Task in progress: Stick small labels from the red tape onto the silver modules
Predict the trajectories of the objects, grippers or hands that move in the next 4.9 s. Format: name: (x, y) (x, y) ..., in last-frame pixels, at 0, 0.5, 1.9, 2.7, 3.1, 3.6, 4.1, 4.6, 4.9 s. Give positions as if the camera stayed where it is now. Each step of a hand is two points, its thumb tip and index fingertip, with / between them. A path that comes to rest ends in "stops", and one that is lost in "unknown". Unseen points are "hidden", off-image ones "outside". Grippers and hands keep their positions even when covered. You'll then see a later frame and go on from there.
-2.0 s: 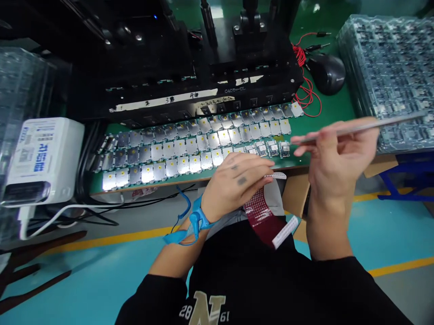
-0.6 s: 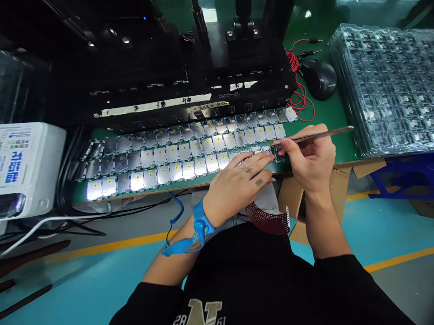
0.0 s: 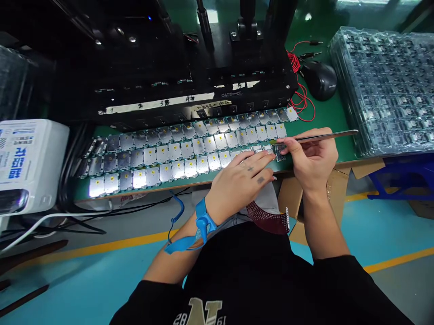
metal tweezers: (317, 137) (361, 164) (331, 123) (329, 122) (333, 132) (347, 129) (405, 98) outside (406, 59)
red and white label sheet: (269, 218) (255, 212) (268, 216) (277, 216) (275, 218) (275, 218) (270, 224) (393, 88) (358, 72)
left hand: (273, 178)/(270, 173) (267, 177)/(269, 174) (284, 183)/(286, 179) (282, 181)/(282, 178) (282, 181)/(282, 178) (283, 181)/(282, 177) (281, 207)/(286, 198) (233, 195)/(241, 193) (241, 200)/(252, 202)
right hand: (283, 142)/(294, 140) (332, 159)/(340, 159) (311, 119)/(317, 123) (302, 124)/(310, 127) (300, 135)/(312, 136) (324, 126)/(329, 131) (274, 211)/(283, 207) (400, 105)/outside (373, 81)/(386, 88)

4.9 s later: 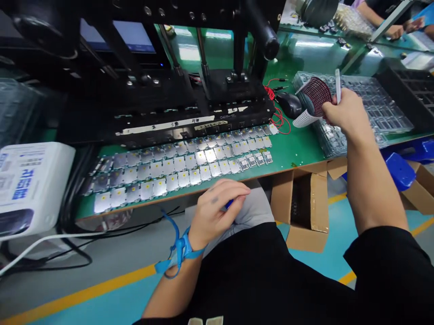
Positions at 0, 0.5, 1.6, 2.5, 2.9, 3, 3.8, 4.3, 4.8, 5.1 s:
metal tweezers: (338, 92) (293, 147) (279, 160) (276, 163) (256, 168) (254, 167) (252, 155) (265, 173) (308, 144) (284, 157)
red and white label sheet: (313, 99) (303, 103) stops
left hand: (242, 196)/(252, 195) (256, 176)/(259, 163) (261, 164)/(261, 161) (260, 163)/(260, 159) (242, 170)/(241, 160) (243, 172)/(242, 162) (242, 159)/(242, 156) (242, 173)/(247, 166) (249, 182)/(255, 170) (252, 181)/(255, 168)
right hand: (324, 105)/(332, 109) (283, 155)/(288, 147) (275, 164)/(272, 161) (271, 167)/(274, 166) (258, 171)/(261, 170) (255, 169)/(256, 169) (258, 155)/(255, 160) (260, 169)/(258, 172) (290, 151)/(296, 158) (272, 163)/(271, 162)

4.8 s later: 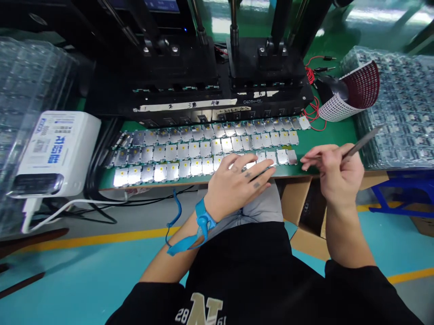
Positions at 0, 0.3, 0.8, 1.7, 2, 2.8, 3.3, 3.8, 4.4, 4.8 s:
metal tweezers: (353, 151) (312, 161) (308, 168) (310, 171) (364, 136) (328, 137) stops
left hand: (265, 181)/(274, 170) (268, 182)/(274, 168) (276, 191)/(284, 173) (280, 188)/(289, 172) (259, 174)/(268, 166) stops
right hand: (324, 155)/(329, 165) (295, 165)/(294, 164) (295, 170)/(300, 175) (303, 173)/(311, 180) (374, 132)/(338, 144) (303, 136)/(319, 137) (301, 137)/(319, 140) stops

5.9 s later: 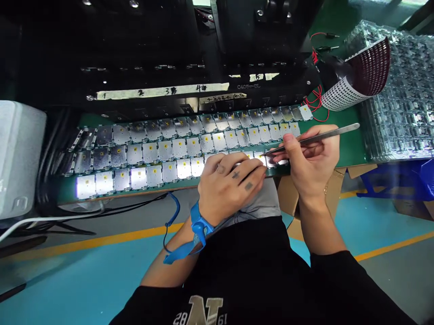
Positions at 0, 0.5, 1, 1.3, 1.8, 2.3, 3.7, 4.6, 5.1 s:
metal tweezers: (311, 141) (311, 140) (311, 141) (372, 143) (344, 126) (339, 130) (340, 134) (345, 128) (324, 135)
left hand: (260, 171)/(266, 167) (260, 172)/(265, 168) (259, 172)/(267, 169) (259, 174)/(267, 169) (268, 172)/(278, 164) (266, 171)/(277, 162) (267, 171)/(276, 161) (266, 171)/(278, 162) (269, 172)/(276, 165)
right hand: (285, 135)/(303, 139) (285, 135)/(303, 139) (283, 138)/(303, 140) (355, 131)/(357, 137) (323, 125)/(325, 125) (309, 133)/(316, 134) (307, 135)/(315, 137) (320, 125)/(327, 130) (295, 134)/(315, 133)

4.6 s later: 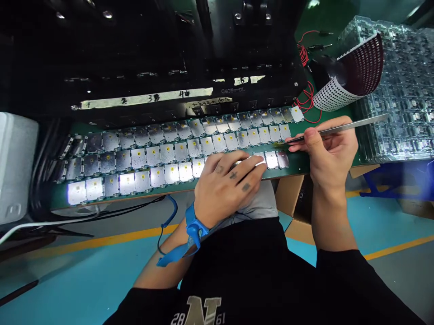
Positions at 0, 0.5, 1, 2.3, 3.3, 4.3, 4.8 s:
metal tweezers: (332, 131) (310, 138) (308, 138) (329, 127) (323, 132) (342, 125) (329, 126)
left hand: (255, 174)/(266, 166) (258, 176)/(265, 169) (257, 176)/(264, 170) (268, 178)/(276, 166) stops
right hand: (306, 128)/(316, 132) (281, 137)/(303, 136) (278, 138)/(301, 137) (300, 130)/(312, 127) (295, 135)/(314, 133) (313, 125)/(331, 124) (301, 130)/(317, 127)

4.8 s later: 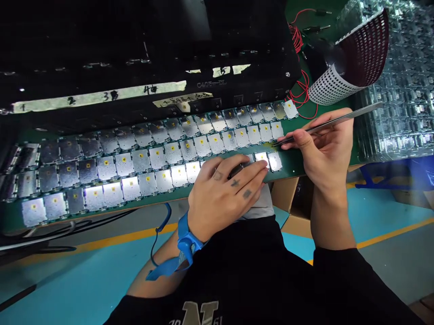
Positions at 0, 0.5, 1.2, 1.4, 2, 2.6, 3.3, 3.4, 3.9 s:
metal tweezers: (327, 125) (332, 124) (328, 129) (327, 128) (327, 129) (330, 128) (353, 124) (342, 113) (319, 121)
left hand: (258, 181)/(267, 169) (257, 181)/(268, 169) (273, 190)/(282, 175) (272, 189)/(281, 174) (271, 188)/(282, 173) (271, 188)/(282, 173) (263, 206)/(277, 204) (234, 228)/(247, 231) (234, 200)/(244, 182)
right hand: (295, 130)/(314, 125) (297, 129)/(317, 126) (301, 134)/(313, 128) (298, 134)/(309, 125) (300, 132)/(312, 127) (300, 131)/(312, 126) (341, 120)/(324, 125) (322, 128)/(315, 122) (321, 136)/(325, 116)

